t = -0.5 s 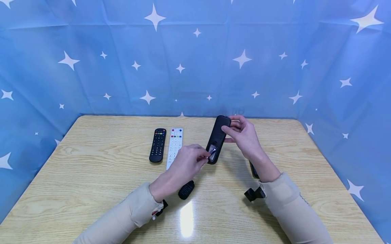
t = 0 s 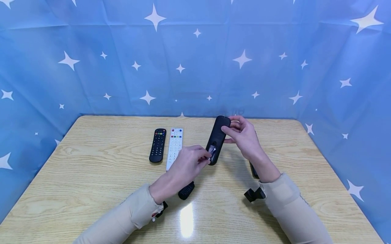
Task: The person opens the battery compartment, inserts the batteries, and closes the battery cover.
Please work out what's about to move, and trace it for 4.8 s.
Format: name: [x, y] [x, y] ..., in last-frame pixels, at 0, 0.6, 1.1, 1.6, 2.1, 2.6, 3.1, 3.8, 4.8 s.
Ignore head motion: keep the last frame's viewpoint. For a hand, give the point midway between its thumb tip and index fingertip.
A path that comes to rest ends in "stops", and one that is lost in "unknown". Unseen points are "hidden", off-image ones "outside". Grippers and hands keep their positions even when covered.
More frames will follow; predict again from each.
left hand: [215, 160] [216, 154] [217, 153] [217, 154] [217, 153] [216, 152] [216, 150] [209, 147] [205, 167]

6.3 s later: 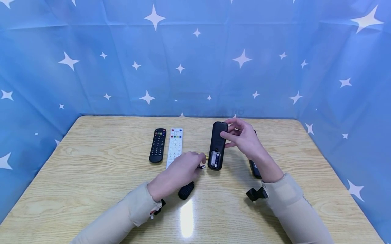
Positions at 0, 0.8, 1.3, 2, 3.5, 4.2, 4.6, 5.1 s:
black remote control: [218, 146] [217, 146] [215, 147] [212, 148] [210, 146] stops
dark purple battery: [218, 159] [216, 160] [214, 161] [212, 163] [209, 162] stops
dark purple battery: [202, 167] [206, 162] [207, 159] [208, 160] [205, 163] stops
left hand: [207, 168] [212, 164] [214, 162] [215, 161] [215, 153] [214, 151] [214, 153] [213, 156]
right hand: [227, 129] [226, 130] [223, 130] [220, 131] [220, 129] [216, 130] stops

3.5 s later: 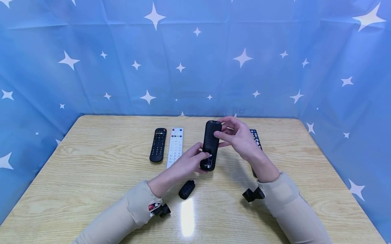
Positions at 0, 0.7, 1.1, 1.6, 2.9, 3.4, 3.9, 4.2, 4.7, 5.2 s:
black battery cover: [187, 189] [187, 189] [187, 189] [187, 189] [187, 189] [186, 190] [187, 190] [188, 190] [189, 189] [196, 183]
left hand: [215, 153] [214, 151] [214, 152] [213, 155] [204, 167] [200, 184] [195, 186] [195, 188] [198, 186] [205, 181]

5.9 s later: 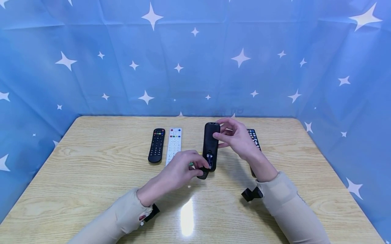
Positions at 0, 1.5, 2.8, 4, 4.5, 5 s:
black battery cover: [203, 172] [208, 163] [206, 163] stops
left hand: [211, 171] [214, 162] [208, 152] [208, 152] [211, 152] [213, 154]

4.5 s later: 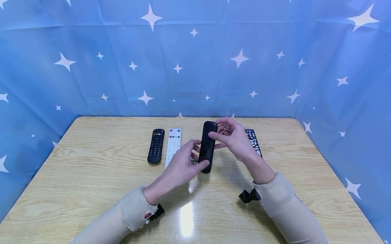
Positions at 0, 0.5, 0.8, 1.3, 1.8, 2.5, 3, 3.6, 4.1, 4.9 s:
black remote control: [208, 147] [207, 148] [206, 147] [206, 146] [208, 147] [214, 146] [222, 150] [228, 154] [233, 158] [233, 164]
left hand: [210, 153] [212, 154] [211, 154] [212, 154] [212, 156] [203, 154] [199, 153] [192, 151] [188, 153] [185, 151]
right hand: [216, 129] [216, 129] [215, 129] [215, 128] [216, 128] [220, 128] [224, 134] [228, 137] [231, 142] [232, 147]

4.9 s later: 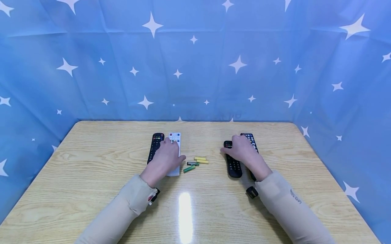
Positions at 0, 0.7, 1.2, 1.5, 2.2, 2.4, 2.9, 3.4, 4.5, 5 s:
white remote control: [174, 154] [174, 154] [174, 154] [176, 151] [180, 146] [183, 144] [187, 144] [192, 143] [194, 138] [191, 141]
left hand: [184, 154] [182, 147] [182, 147] [183, 144] [188, 141] [188, 141] [191, 141] [194, 139] [193, 132] [187, 128]
right hand: [232, 151] [225, 140] [221, 142] [219, 144] [212, 150] [208, 153] [200, 154] [197, 155] [198, 149] [197, 153]

